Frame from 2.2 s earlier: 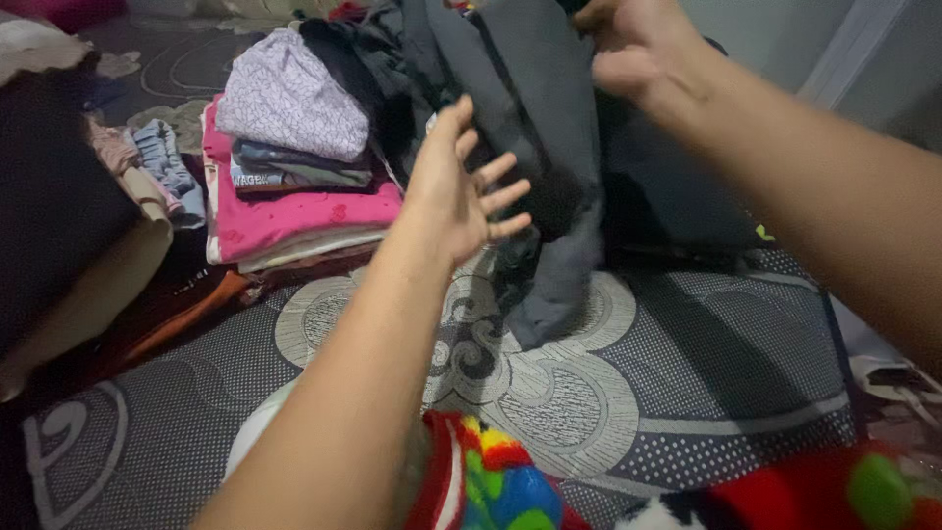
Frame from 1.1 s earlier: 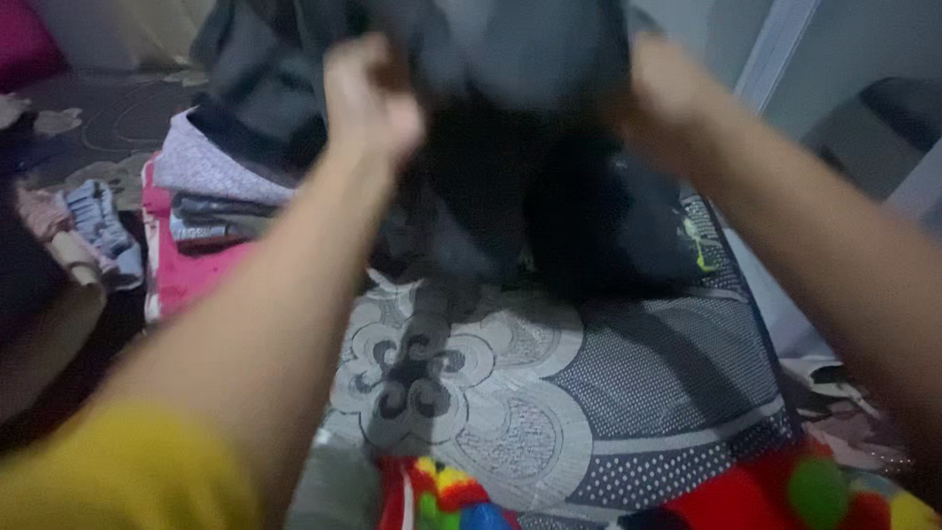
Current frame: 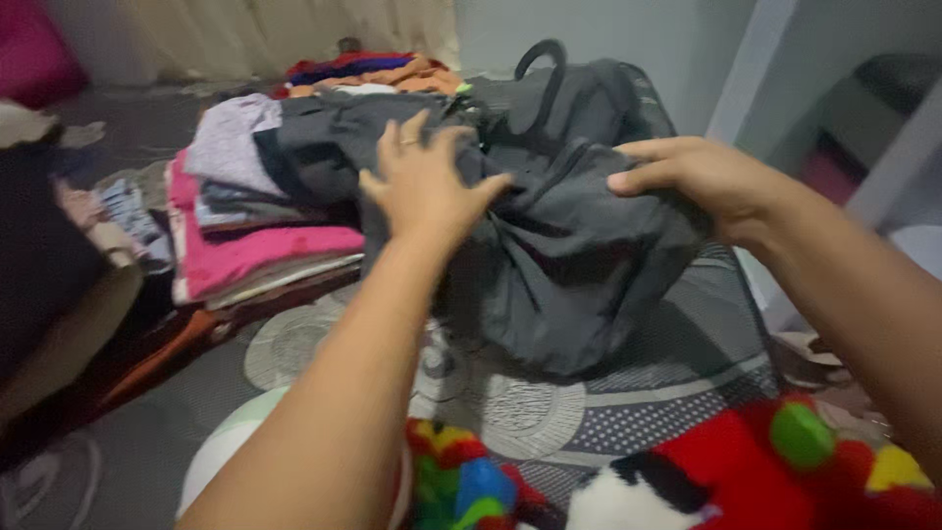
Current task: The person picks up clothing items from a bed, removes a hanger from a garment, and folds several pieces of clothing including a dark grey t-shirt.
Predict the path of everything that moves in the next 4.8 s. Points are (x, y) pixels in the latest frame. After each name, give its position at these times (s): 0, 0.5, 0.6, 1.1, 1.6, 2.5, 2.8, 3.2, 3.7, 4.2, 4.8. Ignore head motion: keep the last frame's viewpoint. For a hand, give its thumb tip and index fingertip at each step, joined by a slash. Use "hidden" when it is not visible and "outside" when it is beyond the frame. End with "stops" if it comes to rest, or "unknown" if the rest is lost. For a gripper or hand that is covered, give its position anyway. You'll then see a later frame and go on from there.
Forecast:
dark grey t-shirt: (567, 258) (566, 266) (557, 287) (525, 386) stops
black plastic hanger: (537, 130) (743, 153) (696, 203) (634, 326) (634, 326) hidden hidden hidden hidden hidden hidden
dark grey trousers: (471, 121) (471, 121) (471, 121) (471, 121) (481, 122) (452, 46) (473, 95) stops
folded stack with black shirt on top: (614, 207) (614, 207) (614, 207) (614, 207) (614, 207) (614, 207) (614, 207) (561, 183) (478, 88) (415, 139) (409, 144)
left hand: (477, 169)/(457, 131) (374, 262)/(380, 254) (411, 261)/(413, 259) (444, 198)/(388, 202) (452, 137)/(371, 137) (438, 39)/(436, 57) (478, 111)/(471, 126) (519, 185)/(519, 225) (450, 90)/(456, 126) (456, 200)/(417, 160) (507, 234)/(483, 209)
right hand: (622, 192)/(621, 164) (840, 253)/(812, 249) (811, 270)/(790, 266) (705, 282)/(705, 260) (549, 112)/(575, 136) outside/(500, 3) (564, 96)/(583, 85) (590, 157)/(624, 191) (512, 82)/(517, 120) (470, 183)/(477, 170) (530, 207)/(538, 196)

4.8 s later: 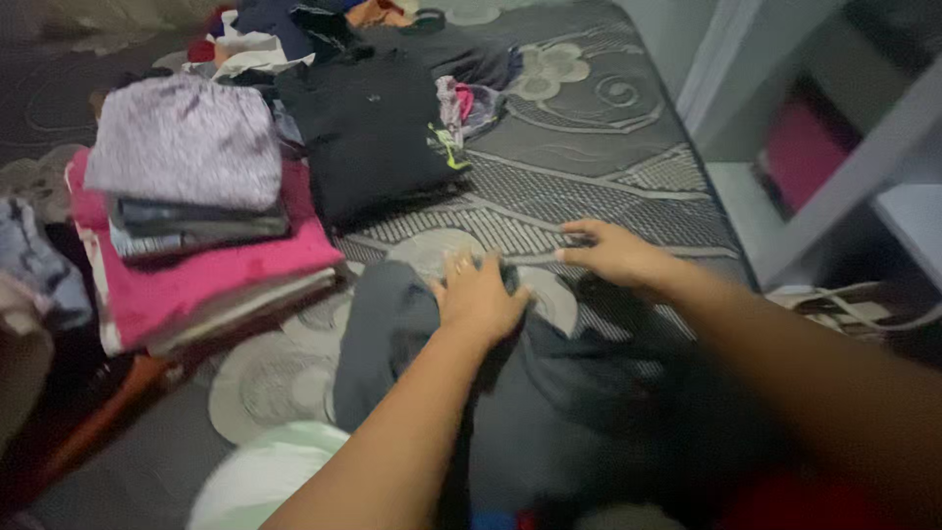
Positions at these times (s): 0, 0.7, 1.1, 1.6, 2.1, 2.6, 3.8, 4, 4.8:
dark grey t-shirt: (545, 405) (580, 435) outside outside outside outside outside stops
black plastic hanger: hidden (624, 349) (658, 306) (604, 320) (657, 332) (677, 333) outside outside outside
left hand: (529, 296)/(496, 254) (516, 364)/(501, 357) (577, 336)/(558, 323) (675, 399)/(598, 339) (528, 354)/(470, 328) (589, 359)/(550, 330) outside outside outside
right hand: (558, 257)/(563, 231) (686, 371)/(696, 370) (699, 350)/(711, 342) (671, 424)/(689, 398) (818, 376)/(795, 352) outside/(871, 354) outside/(417, 496) outside outside

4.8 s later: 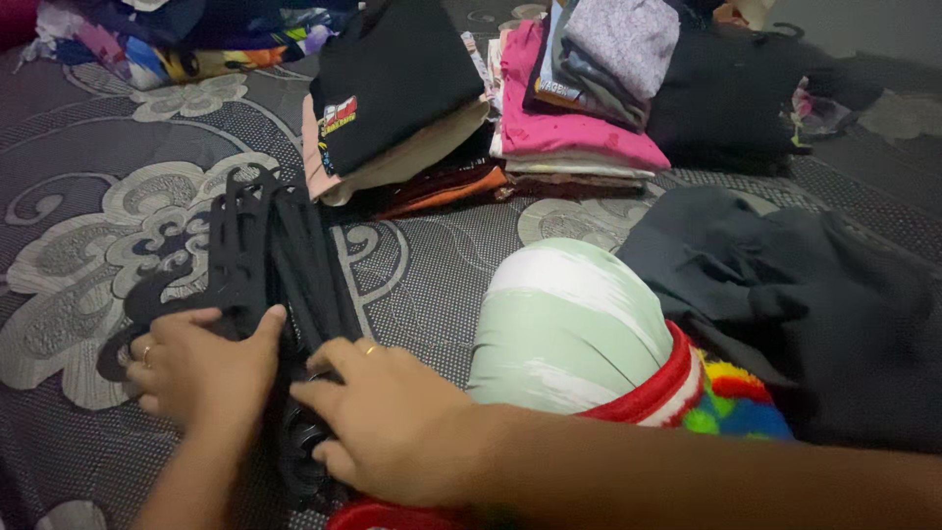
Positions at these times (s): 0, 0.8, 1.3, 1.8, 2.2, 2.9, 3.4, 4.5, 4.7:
dark grey t-shirt: (780, 302) (780, 302) (780, 302) (780, 302) (900, 342) (847, 324) outside outside outside
left hand: (275, 315)/(204, 318) (617, 154)/(583, 121) (902, 312)/(869, 237) (889, 333)/(856, 310) (798, 270)/(792, 222) (859, 209)/(845, 200) (841, 191)/(835, 169) outside/(843, 180) outside/(843, 178)
right hand: (326, 460)/(299, 397) (622, 226)/(623, 179) outside (872, 345)/(869, 315) outside (932, 279)/(893, 271) outside outside outside

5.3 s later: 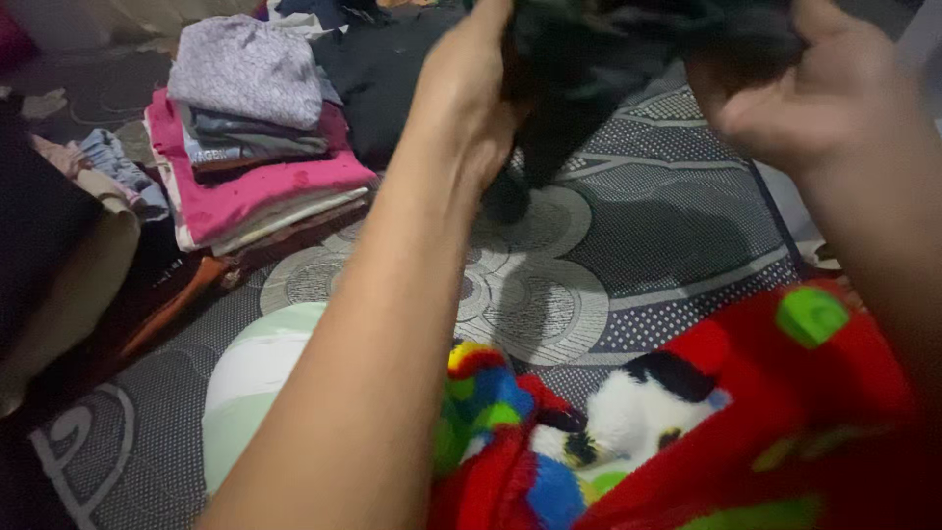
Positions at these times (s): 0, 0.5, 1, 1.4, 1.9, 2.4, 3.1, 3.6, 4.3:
dark grey t-shirt: (596, 59) (595, 216) (628, 223) (621, 242) (614, 262) (614, 250) (565, 188) (565, 128) (555, 235)
left hand: outside/(535, 17) (574, 184)/(570, 171) (556, 161)/(545, 173) (532, 169)/(560, 171) (537, 202)/(557, 221) (531, 171)/(563, 180) (403, 173)/(369, 150) (513, 64)/(529, 36) (504, 185)/(516, 177)
right hand: (800, 10)/(749, 25) (702, 134)/(721, 145) (715, 75)/(679, 103) (662, 169)/(665, 182) (643, 181)/(632, 197) (681, 161)/(689, 150) (716, 122)/(722, 121) (666, 91)/(613, 117) (571, 241)/(563, 199)

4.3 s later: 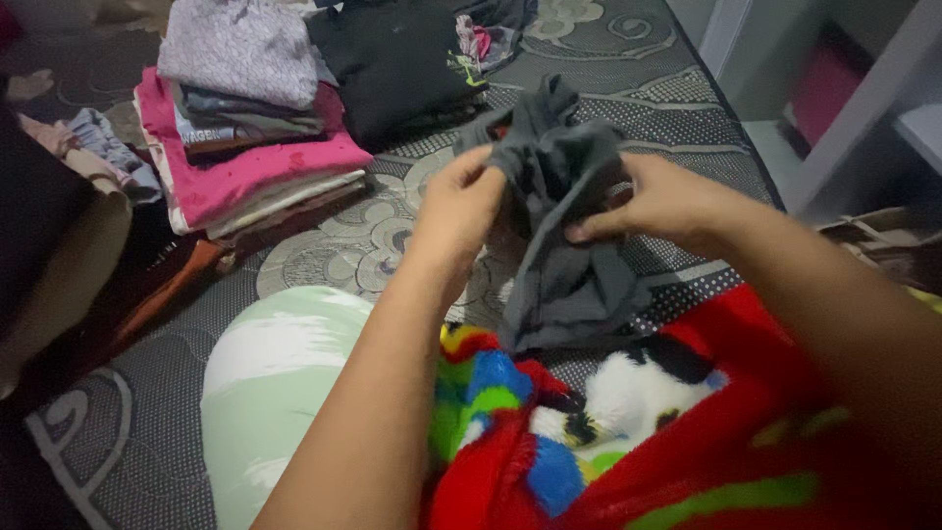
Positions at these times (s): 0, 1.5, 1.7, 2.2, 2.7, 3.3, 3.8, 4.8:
dark grey t-shirt: (559, 221) (589, 149) (590, 149) (635, 152) (598, 175) (589, 192) (586, 169) (598, 170)
left hand: (506, 170)/(519, 163) (474, 105)/(450, 115) (449, 92)/(434, 113) (562, 137)/(533, 149) (485, 105)/(497, 111) (492, 126)/(472, 119) (535, 123)/(486, 104) (548, 85)/(523, 91)
right hand: (575, 228)/(566, 185) (755, 41)/(732, 49) (755, 40)/(736, 48) (755, 51)/(715, 70) (699, 112)/(742, 64) (671, 73)/(650, 98) (709, 59)/(686, 63) (650, 73)/(643, 78)

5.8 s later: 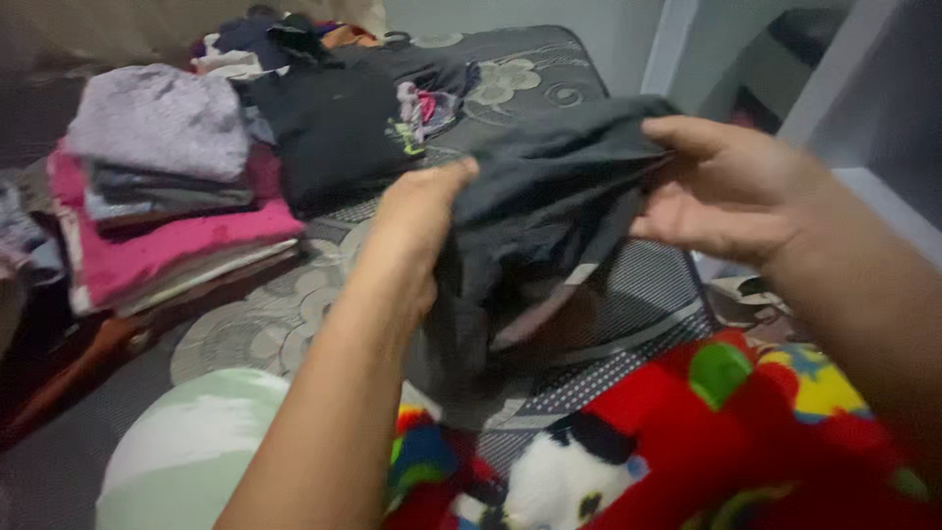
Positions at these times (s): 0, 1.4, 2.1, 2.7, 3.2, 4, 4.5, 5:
dark grey t-shirt: (537, 236) (563, 258) (567, 283) (557, 331) (515, 222) (585, 255) (571, 281) (574, 284)
left hand: (463, 170)/(468, 181) (559, 168)/(555, 163) (496, 137)/(489, 127) (476, 253)/(457, 235) (450, 232)/(434, 217) (479, 295)/(470, 263) (497, 191)/(484, 185) (486, 243)/(461, 209)
right hand: (627, 149)/(614, 157) (606, 152)/(578, 175) (710, 153)/(698, 148) (610, 292)/(604, 259) (637, 188)/(635, 190) (658, 143)/(655, 157) (557, 220)/(572, 202) (592, 165)/(585, 187)

